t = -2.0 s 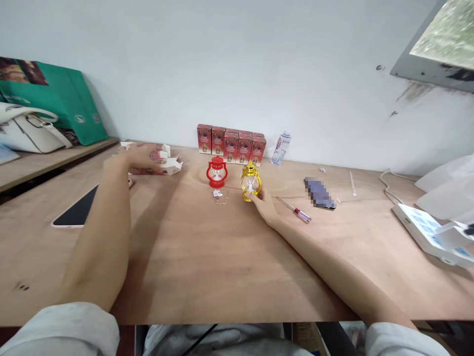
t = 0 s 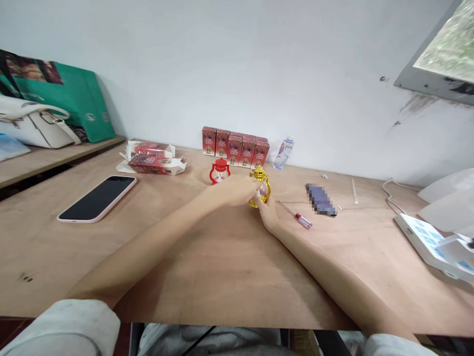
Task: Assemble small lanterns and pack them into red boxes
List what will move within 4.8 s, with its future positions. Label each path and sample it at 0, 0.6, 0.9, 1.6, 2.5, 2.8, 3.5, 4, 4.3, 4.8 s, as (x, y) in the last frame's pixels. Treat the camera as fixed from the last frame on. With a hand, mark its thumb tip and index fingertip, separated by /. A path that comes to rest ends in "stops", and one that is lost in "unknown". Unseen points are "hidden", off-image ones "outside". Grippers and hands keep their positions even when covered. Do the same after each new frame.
gold mini lantern: (259, 187) (254, 191) (244, 201) (249, 196) (276, 186) (272, 184) (271, 188) (275, 189) (270, 188) (267, 187)
thin wire lantern handle: hidden (257, 171) (247, 182) (248, 176) hidden hidden hidden hidden hidden hidden
left hand: (256, 192)/(253, 194) (254, 171)/(241, 176) (249, 174)/(234, 177) (253, 175)/(241, 180) (248, 200)/(246, 200) (253, 201)/(246, 199) (262, 198)/(260, 200) (253, 194)/(248, 197) (245, 197)/(243, 199) (248, 201)/(246, 201)
right hand: (252, 194)/(256, 185) (247, 199)/(251, 189) (236, 217)/(244, 202) (244, 206)/(246, 192) (273, 187)/(269, 189) (270, 187)/(266, 189) (270, 186)/(268, 185) (274, 184)/(274, 184) stops

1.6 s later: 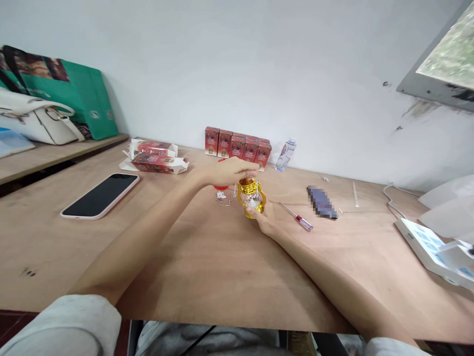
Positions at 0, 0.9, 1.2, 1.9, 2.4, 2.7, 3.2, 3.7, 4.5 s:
gold mini lantern: (251, 197) (278, 187) (274, 186) (273, 189) (277, 191) (272, 189) (269, 189) (266, 188) (270, 197)
left hand: (256, 176)/(244, 180) (249, 201)/(247, 201) (255, 202)/(247, 200) (264, 199)/(262, 201) (254, 195)/(250, 198) (246, 198)/(245, 199) (249, 202)/(247, 202) (269, 199)/(258, 189) (261, 205)/(260, 203)
right hand: (246, 207)/(247, 193) (274, 189)/(270, 190) (272, 188)/(267, 190) (272, 187)/(269, 186) (276, 186)/(275, 185) (275, 186)/(273, 186) (275, 186)/(272, 186) (272, 187)/(269, 184) (278, 184)/(270, 189)

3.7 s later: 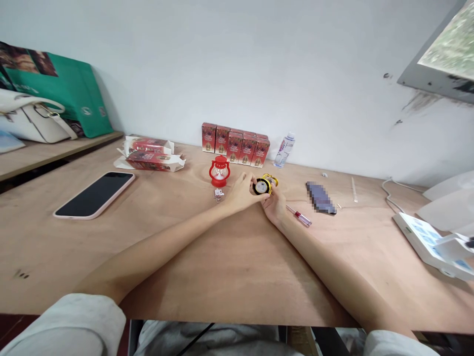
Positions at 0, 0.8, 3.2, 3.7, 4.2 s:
left hand: (267, 196)/(256, 185) (259, 202)/(258, 200) (263, 197)/(261, 203) stops

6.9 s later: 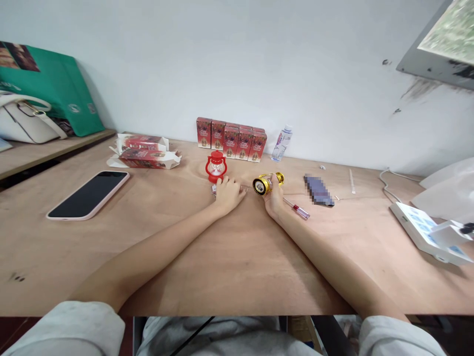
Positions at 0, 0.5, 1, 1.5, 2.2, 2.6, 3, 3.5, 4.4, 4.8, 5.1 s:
gold mini lantern: (267, 183) (264, 184) (254, 183) (254, 184) (264, 186) (267, 183) (265, 181) (264, 180) stops
left hand: (244, 191)/(240, 191) (248, 193)/(245, 189) (255, 195)/(250, 174) (254, 195)/(250, 180) (257, 192)/(255, 192) (260, 193)/(258, 195) (257, 190)/(254, 193) (254, 193)/(253, 195) (253, 191)/(250, 191) stops
right hand: (274, 175)/(270, 179) (275, 174)/(267, 177) (265, 175)/(252, 180) (265, 177)/(253, 180) (274, 173)/(266, 179) (277, 172)/(266, 180) (269, 177)/(267, 178) (267, 176)/(264, 172) (264, 178)/(264, 173) stops

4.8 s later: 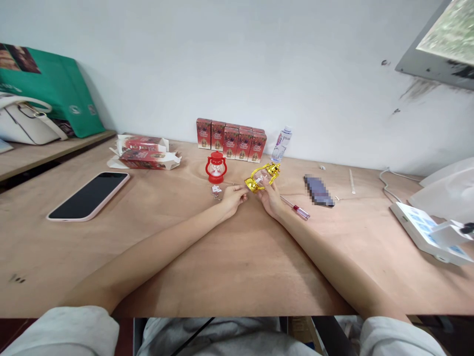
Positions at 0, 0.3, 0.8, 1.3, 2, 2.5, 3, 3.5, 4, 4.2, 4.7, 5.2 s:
gold mini lantern: (262, 178) (262, 178) (261, 179) (261, 179) (261, 179) (262, 180) (264, 180) (263, 181) (263, 182) (262, 182) (261, 181) (264, 160)
left hand: (252, 191)/(250, 191) (251, 190)/(248, 191) (251, 189)/(245, 193) (252, 190)/(249, 191) (250, 189)/(246, 191) (248, 188)/(244, 189) (249, 195)/(252, 190) (249, 191)/(249, 192) (254, 187)/(250, 189) (254, 187)/(251, 188) (254, 185)/(253, 184) (257, 156)/(259, 153)
right hand: (262, 180)/(263, 172) (263, 179)/(262, 173) (264, 177)/(262, 174) (265, 177)/(261, 177) (266, 175)/(260, 178) (269, 174)/(261, 180) (275, 175)/(263, 176) (276, 175)/(262, 176) (273, 175)/(261, 177) (272, 175)/(261, 178) (272, 174)/(259, 177) (282, 157)/(261, 156)

